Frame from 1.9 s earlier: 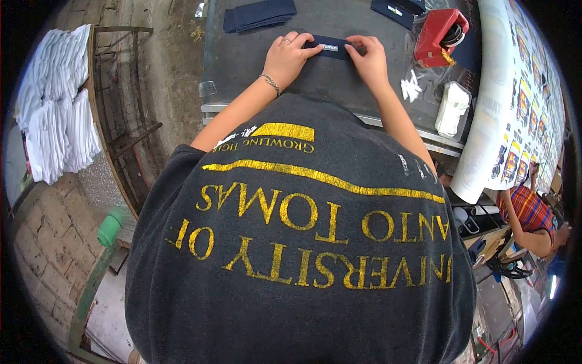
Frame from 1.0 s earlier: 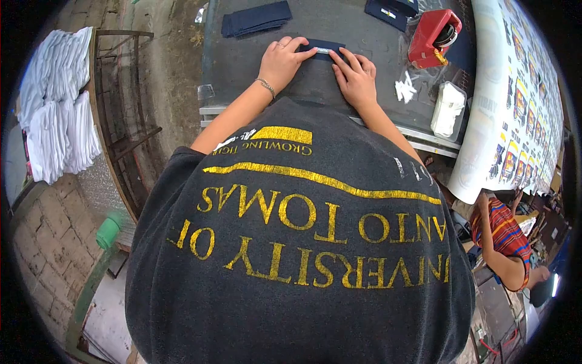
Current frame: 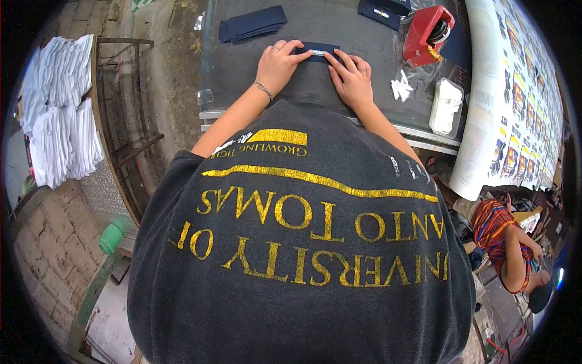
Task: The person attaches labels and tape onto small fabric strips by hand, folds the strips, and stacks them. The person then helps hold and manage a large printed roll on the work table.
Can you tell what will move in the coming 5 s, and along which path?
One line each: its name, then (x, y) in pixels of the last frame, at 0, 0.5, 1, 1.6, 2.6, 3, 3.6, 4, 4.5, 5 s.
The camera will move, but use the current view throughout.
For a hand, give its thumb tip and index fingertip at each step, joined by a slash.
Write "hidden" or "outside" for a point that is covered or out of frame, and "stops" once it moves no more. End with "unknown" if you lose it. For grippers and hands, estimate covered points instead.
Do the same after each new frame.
small piece of amber tape: hidden hidden hidden hidden hidden (433, 56) (432, 57) (432, 56) (336, 53) (315, 54)
left hand: (296, 59)/(310, 54) (298, 58)/(311, 52) (310, 65)/(319, 49) (307, 71)/(312, 53) stops

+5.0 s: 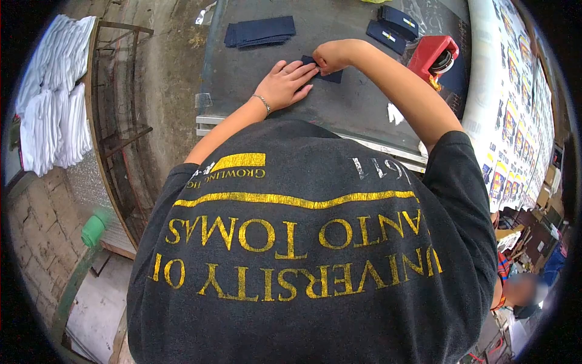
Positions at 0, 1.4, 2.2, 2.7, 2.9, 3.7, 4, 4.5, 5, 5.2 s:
left hand: (309, 87)/(318, 69) (307, 90)/(321, 74) (387, 215)/(393, 220) (387, 234)/(389, 226) (385, 222)/(391, 221) (364, 131)/(367, 127) (365, 129)/(368, 126) (362, 127)/(365, 121) stops
right hand: (322, 75)/(323, 68) (365, 142)/(374, 131) (407, 164)/(379, 165) (416, 178)/(389, 178) (421, 180)/(391, 188) (377, 129)/(382, 130) stops

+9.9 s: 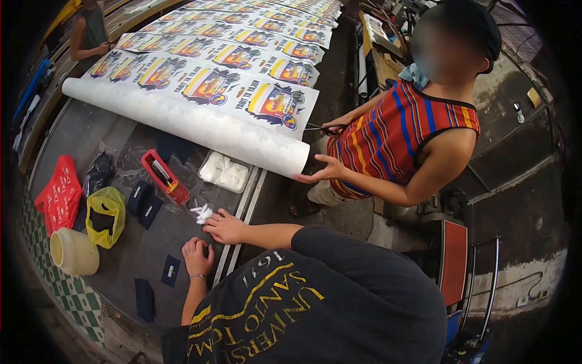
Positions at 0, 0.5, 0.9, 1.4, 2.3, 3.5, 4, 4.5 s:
left hand: (210, 248)/(204, 246) (209, 247)/(205, 245) (209, 247)/(204, 245) (130, 331)/(235, 228) outside/(423, 321) (201, 332)/(171, 335) (179, 334)/(169, 335) (200, 330)/(172, 333)

